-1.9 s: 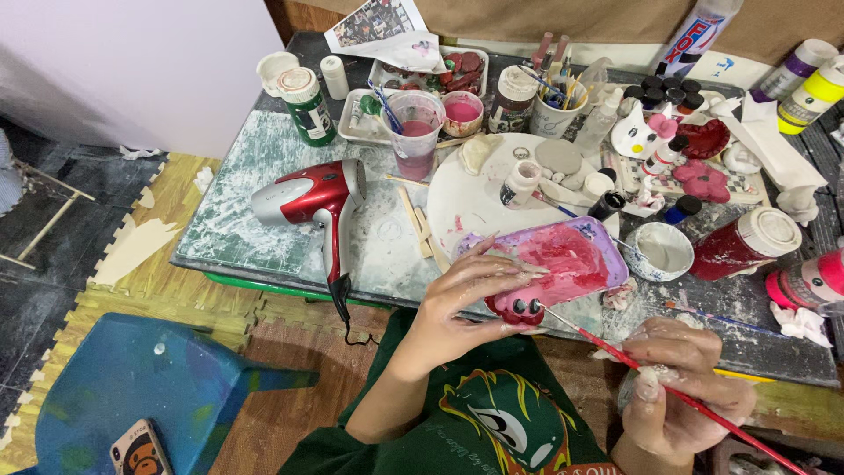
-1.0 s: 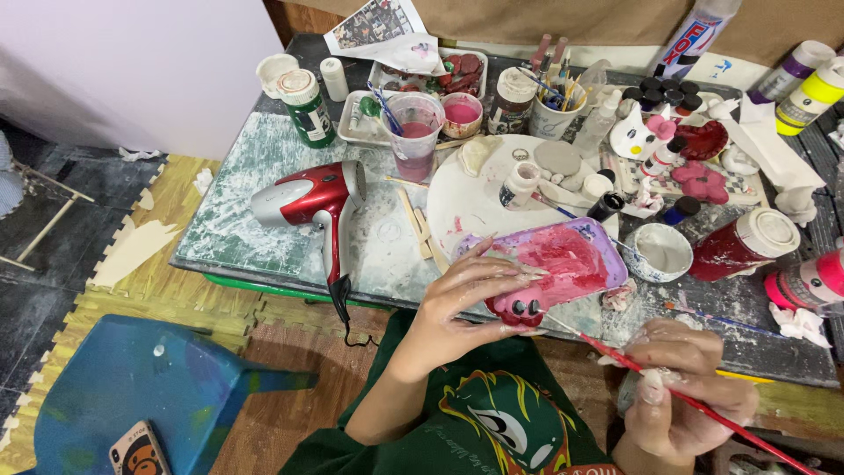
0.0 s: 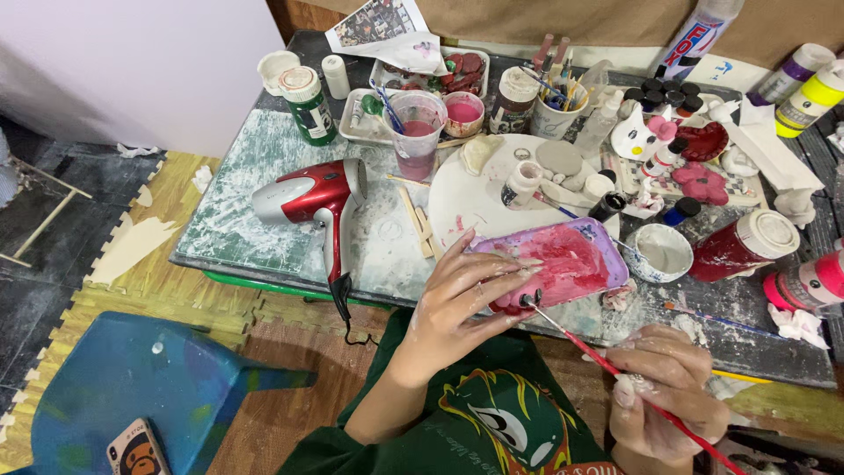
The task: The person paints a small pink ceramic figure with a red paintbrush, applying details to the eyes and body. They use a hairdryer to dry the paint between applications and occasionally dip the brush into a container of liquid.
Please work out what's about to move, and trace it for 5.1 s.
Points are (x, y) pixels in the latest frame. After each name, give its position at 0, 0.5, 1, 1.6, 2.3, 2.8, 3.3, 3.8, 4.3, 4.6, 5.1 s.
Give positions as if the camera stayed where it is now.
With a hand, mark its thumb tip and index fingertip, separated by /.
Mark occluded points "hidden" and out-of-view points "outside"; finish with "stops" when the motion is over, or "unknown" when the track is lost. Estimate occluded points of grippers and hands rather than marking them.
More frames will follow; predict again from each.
small pink ceramic figure: (520, 298) (507, 286) (467, 242) (463, 203) stops
red paintbrush: (640, 393) (723, 354) (678, 310) (687, 279) (588, 145) (436, 99) (431, 68) (437, 83) (435, 81) (437, 97) (450, 96)
left hand: (517, 325)/(523, 277) (508, 310)/(505, 258) (474, 262)/(459, 215) (473, 222)/(463, 177) (416, 184)/(370, 142) (446, 150)/(383, 108) (444, 152)/(401, 116) stops
right hand: (620, 372)/(652, 378) (713, 345)/(726, 348) (695, 307)/(682, 320) (699, 281)/(691, 293) (614, 148)/(614, 147) (432, 109)/(433, 100) (428, 77)/(441, 66) (429, 92)/(441, 84) (429, 93)/(440, 84) (437, 103)/(448, 93) (447, 104)/(456, 98)

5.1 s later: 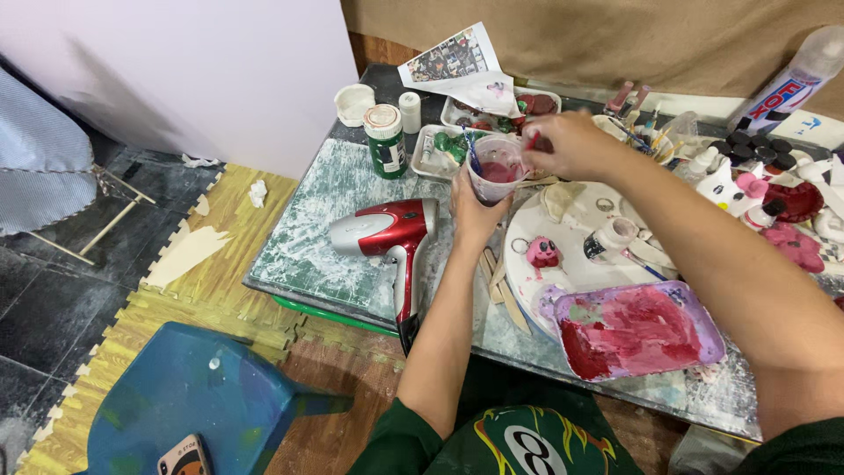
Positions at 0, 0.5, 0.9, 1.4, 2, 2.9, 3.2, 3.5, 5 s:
red paintbrush: (530, 145) (523, 148) (533, 133) (703, 152) (790, 438) (762, 421) (762, 420) (762, 416) (834, 448)
small crumpled paint-stained tissue: (700, 368) (700, 368) (700, 368) (700, 368) (700, 368) (698, 361) (694, 359) (689, 358) (728, 379)
left hand: (511, 197)/(470, 157) (511, 197)/(471, 159) (512, 197)/(470, 157) (504, 205)/(452, 169) (712, 418)/(728, 383) (662, 371)/(707, 359) (670, 388)/(695, 374) (681, 402)/(690, 376) (697, 408)/(703, 347)
right hand: (525, 153)/(536, 148) (523, 143)/(536, 138) (528, 132)/(541, 127) (744, 153)/(738, 161) (819, 451)/(796, 448) (794, 432)/(774, 436) (795, 427)/(769, 433) (794, 421)/(768, 431) outside

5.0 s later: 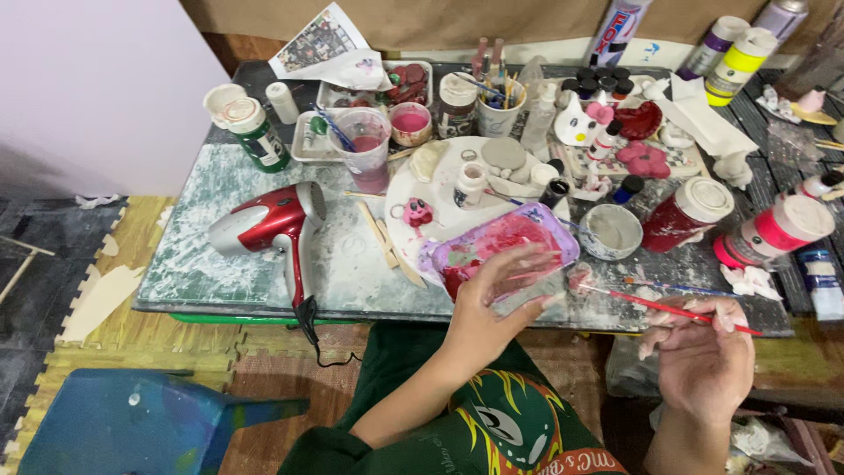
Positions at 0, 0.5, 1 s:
red paintbrush: (673, 310) (646, 310) (691, 309)
left hand: (544, 305)/(537, 252) (480, 247)/(468, 219) (500, 250)/(496, 234)
right hand: (727, 321)/(699, 324) (704, 328)/(674, 328) (725, 329)/(705, 316)

